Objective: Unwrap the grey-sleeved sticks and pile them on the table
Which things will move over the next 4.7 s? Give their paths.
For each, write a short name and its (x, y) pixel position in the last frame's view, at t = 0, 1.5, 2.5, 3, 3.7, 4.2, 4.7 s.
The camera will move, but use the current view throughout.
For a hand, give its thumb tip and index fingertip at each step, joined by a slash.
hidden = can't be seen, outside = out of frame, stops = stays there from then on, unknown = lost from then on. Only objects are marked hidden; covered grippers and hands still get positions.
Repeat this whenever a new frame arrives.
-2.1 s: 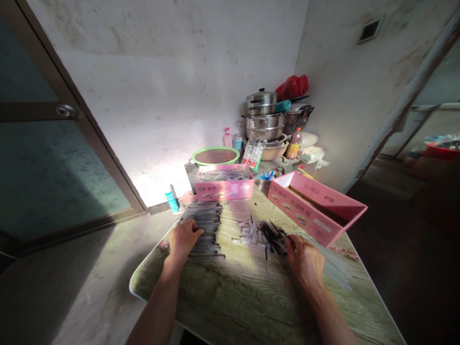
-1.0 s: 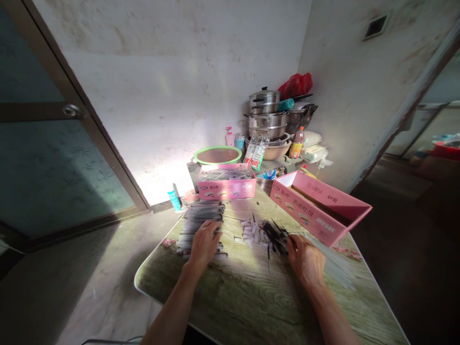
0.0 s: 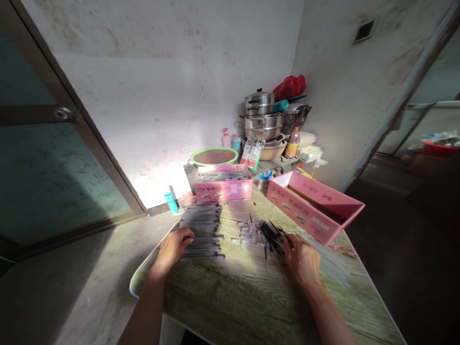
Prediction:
left hand: (191, 239)/(194, 240) (248, 234)/(249, 235) (247, 232)/(248, 233) (246, 232)/(247, 233) (246, 232)/(246, 233) (245, 232)/(246, 233) (244, 229)/(243, 231)
right hand: (287, 239)/(285, 238) (285, 234)/(285, 241) (280, 236)/(281, 247) (278, 239)/(281, 245) (280, 235)/(280, 246) (281, 236)/(283, 246) (282, 237)/(277, 235)

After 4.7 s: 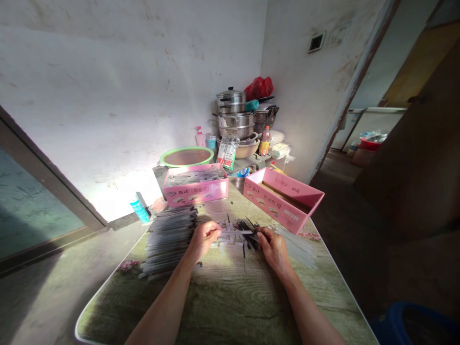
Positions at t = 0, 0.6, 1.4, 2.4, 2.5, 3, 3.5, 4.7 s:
grey-sleeved stick: (239, 232) (239, 236) (225, 225) (239, 239) (238, 235) hidden hidden hidden
left hand: (220, 232)/(220, 233) (223, 234)/(224, 235) (213, 225)/(215, 226) (227, 237)/(228, 238) (223, 234)/(225, 234) (225, 236)/(231, 236) (224, 235)/(230, 231) (154, 267)/(159, 266)
right hand: (258, 234)/(254, 232) (255, 236)/(255, 246) (266, 235)/(264, 238) (251, 241)/(247, 244) (254, 239)/(250, 242) (300, 236)/(298, 239) (293, 232)/(294, 234) (266, 233)/(267, 233)

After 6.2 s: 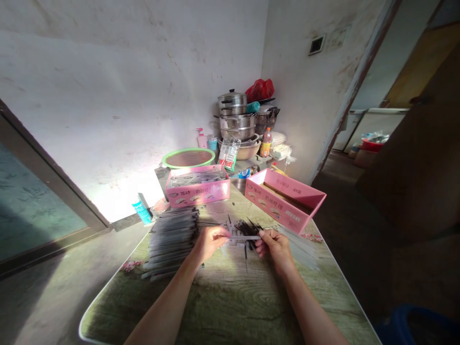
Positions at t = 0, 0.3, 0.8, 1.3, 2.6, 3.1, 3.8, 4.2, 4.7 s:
grey-sleeved stick: (244, 238) (245, 237) (242, 237) (242, 237) (240, 232) (238, 231) (230, 224) (235, 229) (239, 239)
left hand: (228, 240)/(230, 239) (228, 239)/(229, 238) (225, 238)/(226, 238) (224, 238)/(226, 237) (221, 235)/(223, 235) (221, 234)/(223, 234) (216, 228)/(217, 227) (221, 232)/(223, 231) (228, 238)/(229, 238)
right hand: (261, 231)/(261, 239) (261, 230)/(262, 244) (256, 235)/(260, 245) (257, 234)/(260, 244) (260, 240)/(257, 240) (266, 231)/(267, 242) (285, 226)/(283, 233) (264, 237)/(261, 236) (252, 242)/(249, 240)

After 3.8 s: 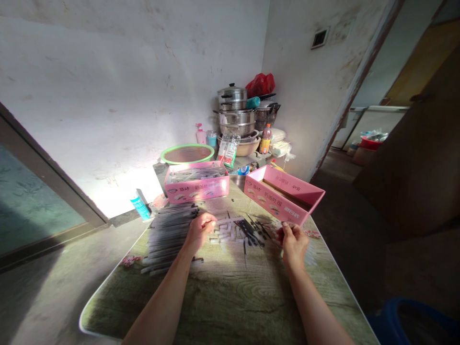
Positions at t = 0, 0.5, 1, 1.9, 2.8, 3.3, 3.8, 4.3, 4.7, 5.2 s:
grey-sleeved stick: (229, 220) (234, 225) (238, 235) (238, 238) hidden hidden hidden hidden hidden hidden
grey-sleeved stick: hidden hidden hidden hidden hidden (171, 267) (171, 267) (170, 267) (185, 266) (203, 265)
left hand: (215, 224)/(216, 223) (220, 228)/(222, 227) (227, 234)/(228, 234) (229, 238)/(231, 237) (226, 232)/(229, 229) (225, 234)/(231, 230) (200, 222)/(205, 221) (142, 266)/(145, 268) (163, 274)/(170, 272) (189, 273)/(194, 273)
right hand: (284, 222)/(282, 229) (263, 233)/(260, 232) (251, 238)/(247, 236) (250, 242)/(248, 242) (283, 232)/(281, 232) (295, 232)/(295, 229) (254, 237)/(254, 237) stops

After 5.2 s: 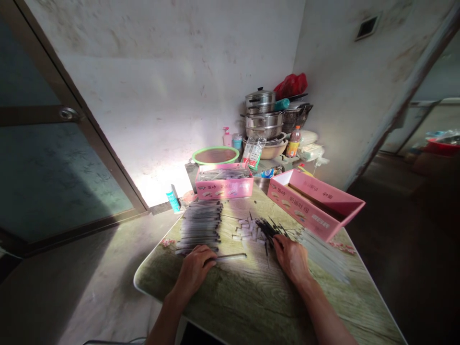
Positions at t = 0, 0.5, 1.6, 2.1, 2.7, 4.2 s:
grey-sleeved stick: (228, 256) (258, 236) (266, 231) (264, 231) stops
left hand: (214, 262)/(218, 263) (239, 234)/(244, 237) (249, 231)/(254, 231) (247, 231)/(252, 231) (245, 230)/(251, 230) (243, 229)/(247, 229)
right hand: (276, 240)/(273, 242) (273, 235)/(271, 244) (282, 231)/(283, 245) (279, 233)/(282, 242) (281, 233)/(284, 240) (287, 232)/(289, 238)

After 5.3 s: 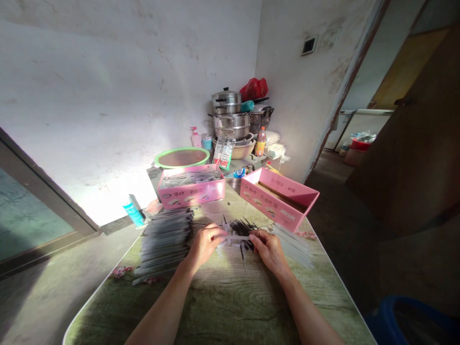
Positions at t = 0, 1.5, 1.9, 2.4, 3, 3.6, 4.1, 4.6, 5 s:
grey-sleeved stick: hidden hidden (162, 272) (203, 261) (220, 249) (239, 236) stops
left hand: (223, 238)/(228, 237) (193, 227)/(199, 224) (131, 273)/(131, 278) (183, 274)/(189, 271) (200, 257)/(205, 261) (223, 241)/(226, 239) stops
right hand: (251, 235)/(249, 242) (263, 234)/(265, 234) (263, 234)/(265, 233) (263, 234)/(263, 234) (252, 235)/(250, 239) (255, 232)/(254, 241) (254, 232)/(256, 244) (254, 232)/(257, 243) (253, 233)/(254, 239)

